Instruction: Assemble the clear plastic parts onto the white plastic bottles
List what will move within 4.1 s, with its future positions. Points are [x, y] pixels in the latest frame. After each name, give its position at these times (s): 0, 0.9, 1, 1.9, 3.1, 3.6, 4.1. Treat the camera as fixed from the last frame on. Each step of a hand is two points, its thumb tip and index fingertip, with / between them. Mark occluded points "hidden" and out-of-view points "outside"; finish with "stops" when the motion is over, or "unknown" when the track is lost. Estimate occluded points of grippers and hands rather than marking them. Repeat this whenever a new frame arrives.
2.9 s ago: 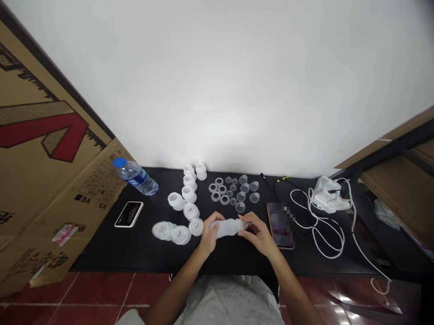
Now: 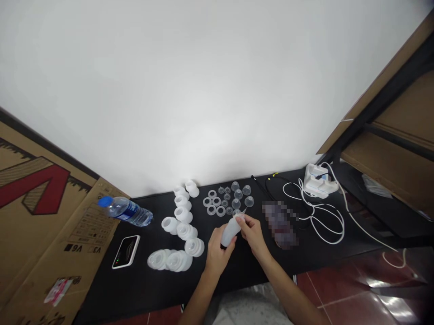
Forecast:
white plastic baby bottle with nipple: [231, 230] [229, 233] [230, 233] [222, 223] hidden [222, 225] [225, 224]
left hand: [233, 237]/[231, 226] [227, 233]/[231, 239] [229, 234]/[231, 237] [219, 227]/[213, 221] unknown
right hand: [237, 217]/[235, 222] [238, 218]/[232, 223] [237, 218]/[234, 225] [237, 221]/[234, 212] [245, 218]/[245, 212] [240, 225]/[244, 223] [242, 221]/[245, 218]

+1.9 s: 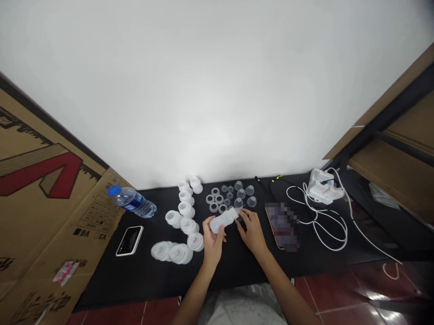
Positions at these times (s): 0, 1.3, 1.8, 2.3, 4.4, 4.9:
white plastic baby bottle with nipple: [223, 220] hidden [224, 222] [226, 222] [193, 230] [193, 229]
clear dome cap: [241, 214] [244, 216] [241, 220] [244, 217] [190, 226] [190, 226]
right hand: [238, 220]/[236, 211] [247, 217]/[247, 212] [242, 224]/[246, 222] [244, 220]/[247, 218] [199, 234]/[189, 220] [226, 206]/[223, 207]

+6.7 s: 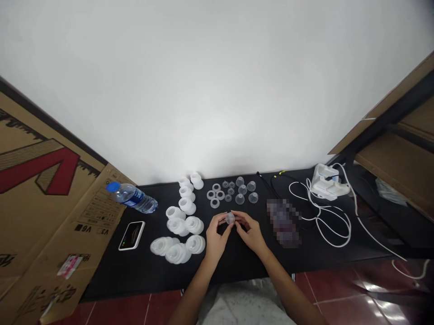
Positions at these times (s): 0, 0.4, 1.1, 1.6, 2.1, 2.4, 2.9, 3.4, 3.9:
right hand: [235, 222]/[232, 213] [232, 227]/[232, 212] [232, 227]/[234, 217] [231, 228]/[233, 221] [231, 226]/[234, 215] [232, 228]/[235, 219] [233, 227]/[235, 215] [235, 223]/[237, 214] [238, 217]/[237, 220]

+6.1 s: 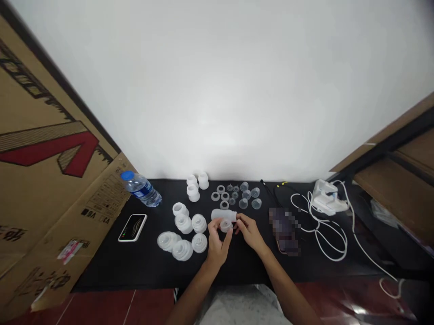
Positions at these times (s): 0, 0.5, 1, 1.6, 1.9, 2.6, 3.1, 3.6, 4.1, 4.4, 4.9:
white plastic baby bottle: [223, 216] [223, 225] [228, 222] [229, 224] [229, 223] [229, 227] [233, 226] [232, 220] stops
translucent screw ring: [226, 226] [239, 227] [251, 219] [248, 221] [248, 222] [247, 226] [250, 224] [245, 213] [248, 217] stops
clear silicone nipple: [227, 223] [241, 227] [255, 220] [253, 222] [252, 222] [251, 225] [254, 223] [250, 210] [252, 215] stops
left hand: [228, 230]/[221, 220] [236, 233]/[236, 220] [233, 225]/[225, 217] [225, 225]/[221, 218] [223, 223]/[221, 215] [224, 223]/[222, 223] [231, 227]/[226, 219] [233, 226]/[227, 216] stops
right hand: [236, 221]/[231, 222] [235, 229]/[234, 230] [252, 217]/[240, 216] [249, 218]/[235, 218] [248, 219]/[235, 219] [245, 225]/[235, 218] [249, 221]/[236, 222] [257, 219]/[241, 221] [251, 219]/[246, 213] [257, 217]/[249, 221] [254, 217]/[254, 209]

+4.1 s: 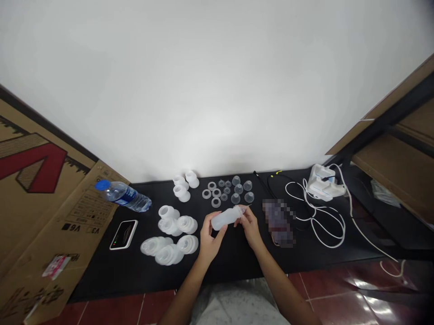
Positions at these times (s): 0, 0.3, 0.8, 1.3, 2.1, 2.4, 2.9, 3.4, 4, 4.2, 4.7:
right hand: [240, 214]/[236, 208] [246, 211]/[240, 216] [244, 212]/[245, 203] [239, 216]/[240, 203] [240, 214]/[241, 203] [240, 214]/[241, 202] [239, 217]/[242, 202] [240, 215]/[241, 203] [241, 214]/[243, 202] [240, 213]/[242, 205] [240, 212]/[242, 206]

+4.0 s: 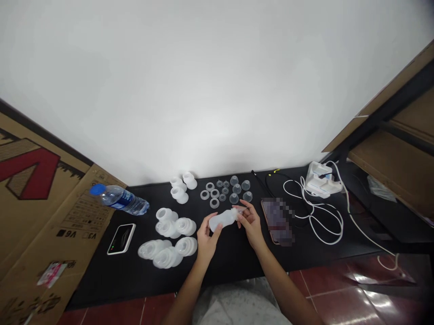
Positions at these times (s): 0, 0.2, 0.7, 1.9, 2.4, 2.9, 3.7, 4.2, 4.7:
clear dome cap: [248, 196] [248, 196] [248, 196] [245, 207] [248, 206] [239, 210] stops
translucent screw ring: [235, 214] [235, 213] [235, 213] [225, 207] [228, 209] [232, 213] [234, 213] stops
clear silicone nipple: [239, 211] [240, 210] [240, 210] [229, 203] [233, 207] [237, 211] [239, 212] stops
left hand: [220, 223]/[216, 215] [221, 223]/[217, 215] [224, 227]/[218, 217] [212, 219]/[208, 212] [214, 220]/[208, 210] [217, 220]/[209, 207] [218, 220]/[211, 208] [219, 221]/[212, 208] [219, 220]/[214, 210]
right hand: [239, 214]/[241, 201] [238, 213]/[240, 205] [239, 212]/[240, 206] [241, 209]/[243, 199] [250, 204]/[252, 201] [243, 209]/[242, 204] [242, 211]/[241, 209] [242, 211]/[241, 208] [244, 208]/[241, 205]

